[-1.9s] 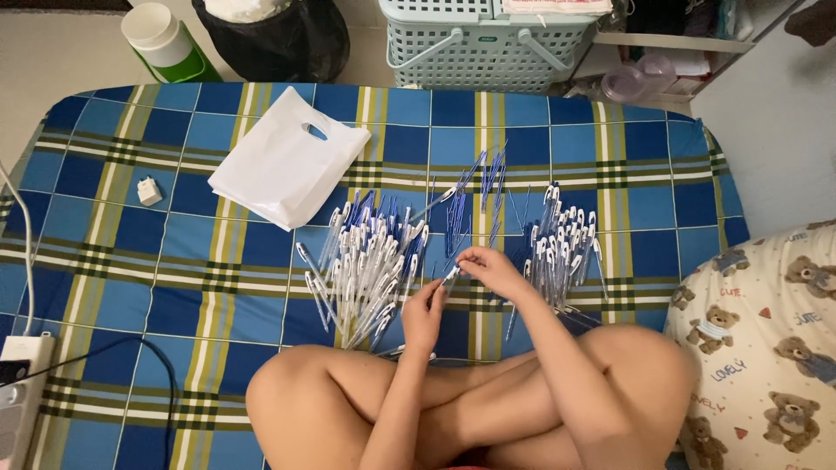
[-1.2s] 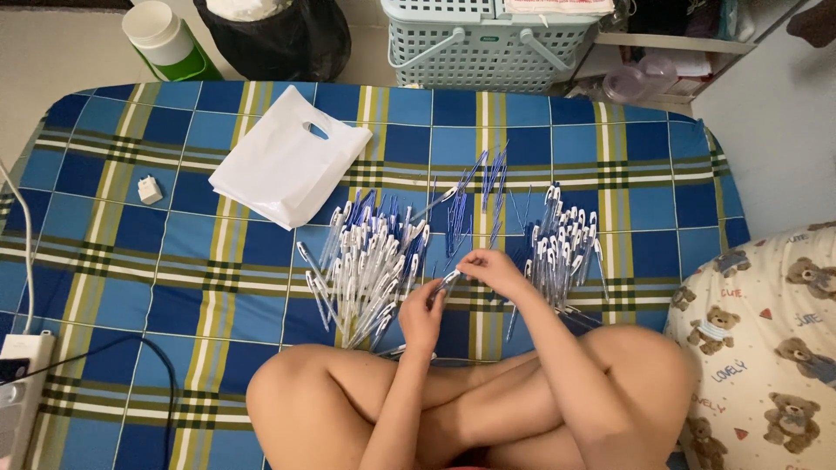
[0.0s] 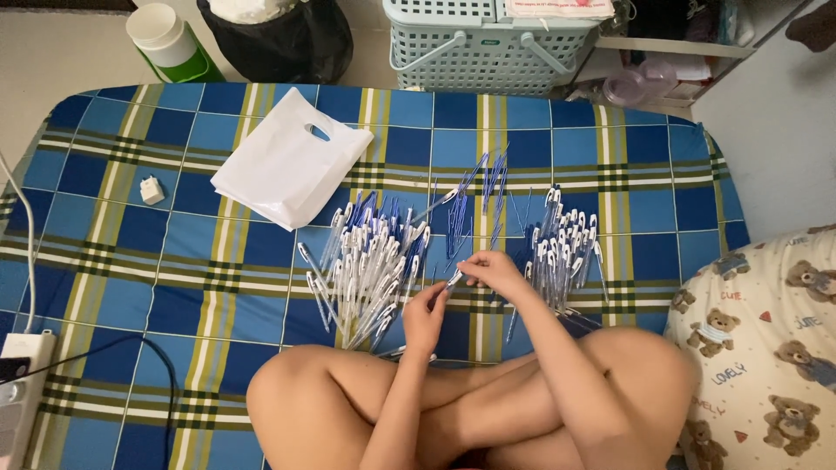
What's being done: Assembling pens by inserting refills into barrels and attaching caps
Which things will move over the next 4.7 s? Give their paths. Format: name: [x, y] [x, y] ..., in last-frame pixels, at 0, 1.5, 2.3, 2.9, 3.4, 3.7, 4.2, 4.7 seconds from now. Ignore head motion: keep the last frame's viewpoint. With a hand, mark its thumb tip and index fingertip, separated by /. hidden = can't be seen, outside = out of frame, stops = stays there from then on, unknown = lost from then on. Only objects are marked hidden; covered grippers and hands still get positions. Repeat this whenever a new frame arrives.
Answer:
clear pen barrel with white clip: [451, 282] [451, 281] [428, 278] [438, 274] [427, 268] [416, 269] [416, 270] [426, 270]
left hand: [443, 288]/[445, 280] [449, 304]/[444, 291] [427, 291]/[430, 288] [440, 279]/[428, 264] [429, 272]/[432, 279] [423, 269]/[423, 284] [425, 269]/[428, 272] [424, 275]/[427, 267]
right hand: [458, 266]/[460, 267] [491, 249]/[490, 247] [482, 254]/[486, 254] [454, 276]/[457, 271] [448, 282]/[455, 276] [436, 288]/[436, 300] [436, 283]/[435, 282] [467, 265]/[459, 260]

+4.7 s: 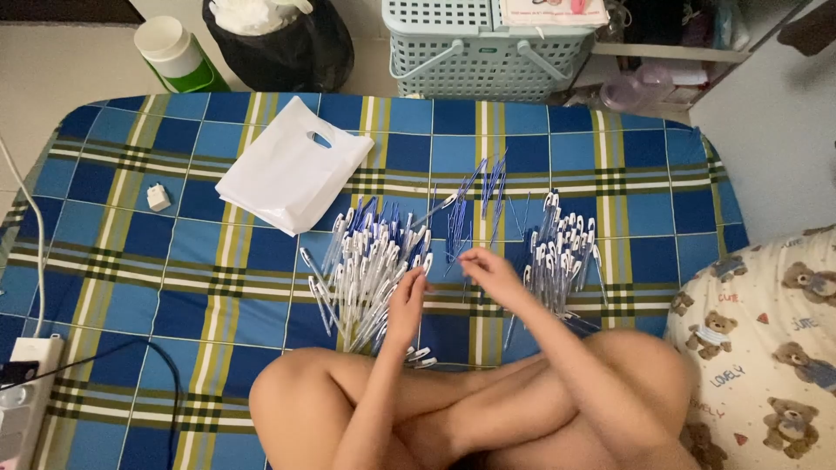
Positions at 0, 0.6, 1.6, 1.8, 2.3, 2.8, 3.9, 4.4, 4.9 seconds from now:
clear pen barrel with white clip: [425, 270] [432, 284] [442, 289] [438, 285] [430, 282] [438, 286] [446, 291] stops
left hand: [422, 275]/[425, 268] [425, 289]/[430, 281] [437, 295]/[441, 283] [435, 291]/[437, 280] [435, 289]/[431, 280] [434, 290]/[439, 283] [439, 294]/[445, 285] stops
right hand: [464, 264]/[456, 260] [467, 273]/[465, 270] [455, 263]/[443, 250] [478, 264]/[479, 267] [468, 278]/[483, 285] [470, 262]/[467, 259] [451, 278]/[456, 284] [450, 277]/[454, 293] [451, 278]/[457, 295]

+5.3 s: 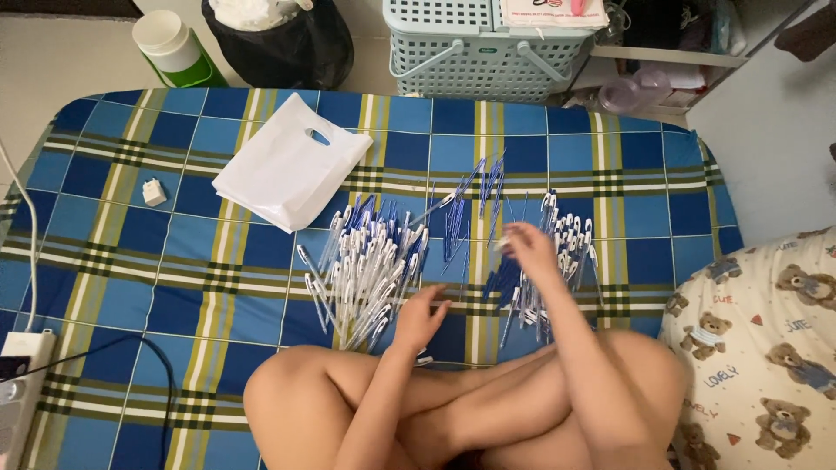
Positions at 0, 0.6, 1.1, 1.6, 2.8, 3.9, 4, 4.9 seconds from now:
clear pen barrel with white clip: hidden hidden hidden hidden hidden [421, 272] [438, 278] [444, 283]
thin blue pen refill: hidden [494, 225] [486, 231] [457, 298] [449, 293] [481, 257] [481, 257] hidden
left hand: [450, 299]/[446, 284] [446, 295]/[444, 293] [447, 297]/[443, 293] [460, 303]/[459, 292] [448, 300]/[446, 298] [412, 290]/[411, 276] [425, 295]/[428, 284] [435, 297]/[439, 288]
right hand: [505, 237]/[503, 226] [498, 240]/[500, 238] [484, 251]/[489, 252] [461, 304]/[463, 300] [456, 277]/[455, 287] [470, 270]/[504, 234] [471, 268]/[503, 230] [456, 272]/[451, 269]

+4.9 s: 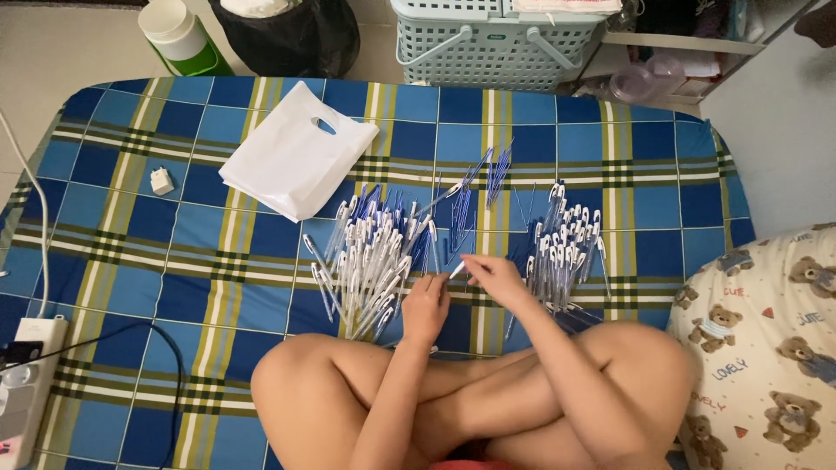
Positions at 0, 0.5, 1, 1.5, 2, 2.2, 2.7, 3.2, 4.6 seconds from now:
small blue pen cap: hidden hidden [492, 258] [474, 264] [471, 267] hidden hidden hidden hidden
left hand: [443, 287]/[447, 278] [449, 292]/[448, 284] [451, 294]/[455, 278] [453, 287]/[453, 279] [448, 284]/[451, 276] [449, 284]/[451, 276] [447, 284]/[449, 274] [449, 283]/[451, 274] [442, 256]/[436, 245]
right hand: [465, 262]/[460, 259] [487, 274]/[498, 282] [485, 263]/[494, 263] [479, 250]/[485, 246] [471, 264]/[472, 261] [466, 264]/[471, 269] [466, 265]/[465, 265] [466, 266]/[463, 262] [500, 234]/[501, 228]

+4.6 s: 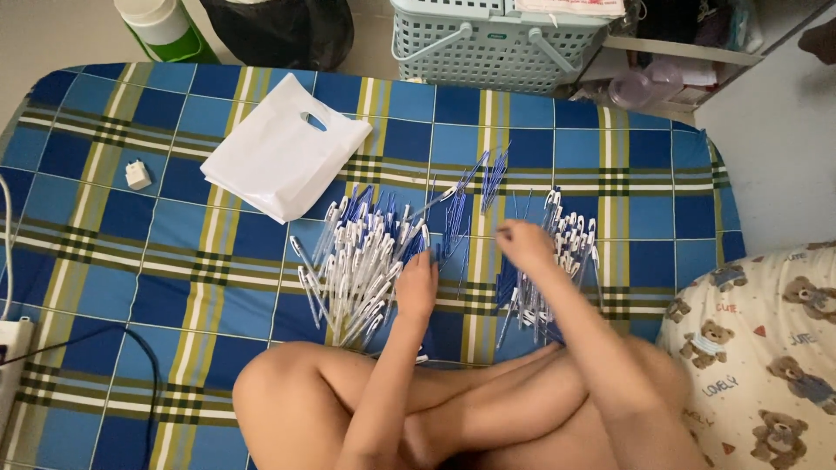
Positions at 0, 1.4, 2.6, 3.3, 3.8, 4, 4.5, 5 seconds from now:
clear pen barrel with white clip: [426, 244] [428, 264] [427, 279] [437, 281] [441, 285] [441, 284] [435, 279] [429, 270]
thin blue pen refill: hidden [468, 264] [451, 276] [456, 272] [455, 271] hidden hidden hidden
left hand: [434, 262]/[428, 250] [437, 276]/[435, 276] [441, 288]/[440, 284] [435, 279]/[440, 271] [442, 283]/[447, 276] [443, 284]/[447, 277] [434, 280]/[440, 273] [429, 272]/[437, 263]
right hand: [494, 242]/[496, 235] [470, 255]/[474, 265] [458, 267]/[462, 259] [466, 255]/[489, 242] [465, 256]/[487, 232] [458, 262]/[468, 237] [450, 248]/[449, 246] [429, 258]/[439, 258]

